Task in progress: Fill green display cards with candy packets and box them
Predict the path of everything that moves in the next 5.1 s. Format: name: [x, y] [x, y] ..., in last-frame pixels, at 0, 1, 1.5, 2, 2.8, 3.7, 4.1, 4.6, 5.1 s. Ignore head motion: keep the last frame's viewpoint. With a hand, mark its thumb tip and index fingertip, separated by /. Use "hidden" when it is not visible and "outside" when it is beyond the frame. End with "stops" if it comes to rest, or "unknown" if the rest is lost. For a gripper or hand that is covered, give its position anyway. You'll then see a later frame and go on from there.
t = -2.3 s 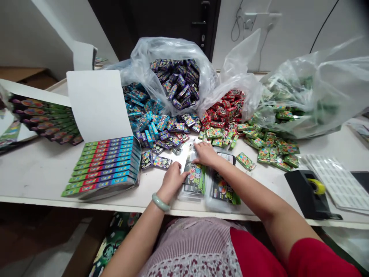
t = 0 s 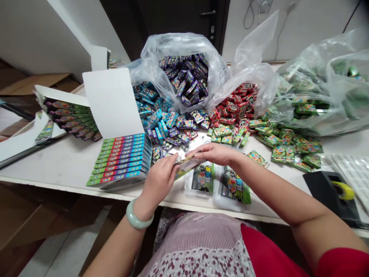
green and black display card: [188, 164] [192, 152] [186, 170] [199, 187] [198, 201] [196, 200] [200, 202] [203, 195] [205, 190]
left hand: [178, 166]/[180, 155] [186, 174]/[186, 169] [178, 157]/[176, 152] [187, 171]/[180, 151] [182, 170]/[181, 159] [183, 176]/[187, 176] [187, 174]/[187, 172] unknown
right hand: [193, 159]/[188, 159] [196, 158]/[201, 158] [195, 177]/[198, 171] [207, 167]/[209, 145] [205, 167]/[202, 160] [201, 172]/[202, 172] [207, 170]/[206, 172] [266, 165]/[263, 163] [271, 172]/[272, 174]

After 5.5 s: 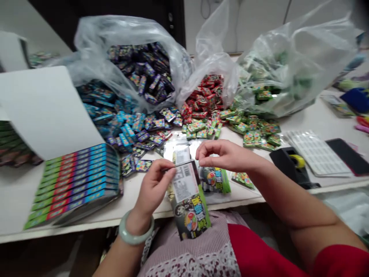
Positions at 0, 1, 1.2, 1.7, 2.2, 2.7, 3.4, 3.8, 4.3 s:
green and black display card: [188, 200] [180, 202] [179, 188] [178, 163] [182, 168] [172, 166] [168, 174] [169, 174] [156, 171]
green candy packet: hidden hidden [259, 133] [252, 133] [245, 136] [208, 161] [195, 166] [190, 167] hidden
right hand: [200, 162]/[202, 164] [169, 170]/[171, 171] [197, 151]/[194, 151] [242, 140]/[253, 126] [246, 136]/[244, 129] [210, 155]/[209, 144] [206, 175]/[188, 156] [199, 179]/[182, 151] [202, 114]/[202, 115]

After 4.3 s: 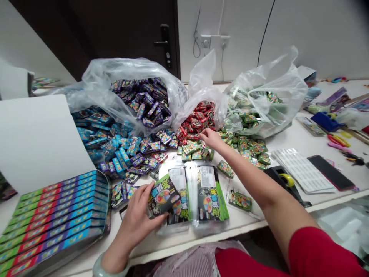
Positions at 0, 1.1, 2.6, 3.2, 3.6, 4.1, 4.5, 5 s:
green and black display card: [153, 200] [151, 209] [160, 212] [154, 213] [147, 213] stops
red candy packet: [195, 137] [204, 171] [186, 196] hidden hidden hidden hidden hidden
left hand: [164, 209]/[156, 183] [162, 218]/[151, 192] [169, 227]/[162, 192] [166, 224]/[156, 194] [160, 225]/[149, 196] [162, 224]/[152, 195] stops
right hand: [198, 138]/[198, 138] [212, 168]/[212, 163] [194, 204]/[179, 188] [179, 193]/[172, 185] [168, 185]/[165, 180] [171, 184]/[168, 176] [168, 195]/[164, 181] [167, 195]/[163, 179]

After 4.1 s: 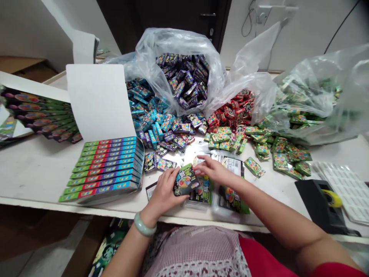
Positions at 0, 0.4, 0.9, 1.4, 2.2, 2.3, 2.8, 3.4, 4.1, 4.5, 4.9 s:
green and black display card: [176, 183] [179, 184] [178, 182] [171, 181] [157, 179] [160, 177] [161, 180] [178, 184] [168, 183] [159, 181] [163, 180]
purple candy packet: hidden hidden hidden hidden [199, 152] [197, 164] [204, 156] [199, 174] hidden hidden hidden
blue candy packet: hidden hidden hidden hidden hidden [168, 123] [168, 123] [168, 123] [165, 123] [173, 127] [195, 157]
left hand: [185, 195]/[181, 169] [185, 195]/[181, 168] [186, 194]/[181, 168] [181, 187]/[174, 163] [171, 184]/[159, 161] [173, 184]/[160, 160] [176, 187]/[165, 163] [188, 198]/[181, 167] [179, 193]/[167, 165] [171, 189]/[157, 164] [176, 189]/[162, 164]
right hand: [199, 164]/[197, 156] [196, 172]/[194, 160] [196, 172]/[193, 157] [200, 142]/[198, 138] [198, 144]/[193, 143] [197, 154]/[192, 149] [202, 168]/[200, 150] [206, 186]/[190, 167] [172, 124]/[175, 118] [181, 124]/[181, 122] [202, 162]/[205, 160]

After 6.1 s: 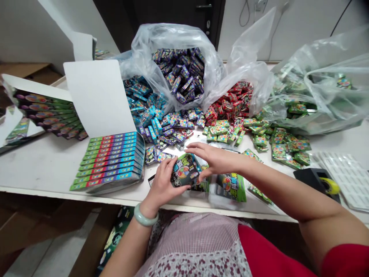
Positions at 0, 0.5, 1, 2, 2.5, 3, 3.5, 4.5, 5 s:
green and black display card: [178, 172] [197, 187] [203, 201] [202, 195] [200, 196] [201, 196] [205, 194] [203, 189] [204, 190]
left hand: [188, 185]/[179, 158] [188, 175]/[179, 158] [193, 188]/[187, 170] [190, 171]/[190, 168] [191, 169]/[188, 171] [188, 176]/[187, 173] [190, 174]/[192, 170] [191, 167]/[190, 162] [191, 168]/[190, 163]
right hand: [198, 180]/[186, 154] [196, 165]/[189, 157] [202, 179]/[197, 174] [209, 171]/[210, 170] [202, 169]/[205, 171] [208, 175]/[204, 170] [217, 175]/[212, 166] [254, 169]/[255, 165] [256, 167]/[255, 167]

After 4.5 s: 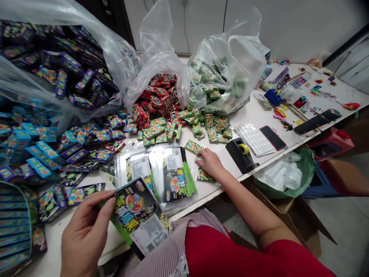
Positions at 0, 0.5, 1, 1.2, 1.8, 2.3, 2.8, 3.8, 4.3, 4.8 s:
green and black display card: [140, 218] [141, 219] [140, 224] [123, 240] [116, 242] [119, 254] outside hidden outside outside
left hand: [115, 200]/[111, 194] [115, 202]/[111, 195] [121, 199]/[119, 195] [121, 201]/[120, 198] [124, 200]/[117, 200] [133, 244]/[137, 220] outside outside outside outside
right hand: [198, 161]/[197, 156] [198, 158]/[197, 159] [180, 163]/[182, 164] [128, 189]/[137, 187] [121, 191]/[129, 191] [116, 207]/[129, 202] [11, 238]/[38, 215] outside outside [123, 160]/[122, 160]

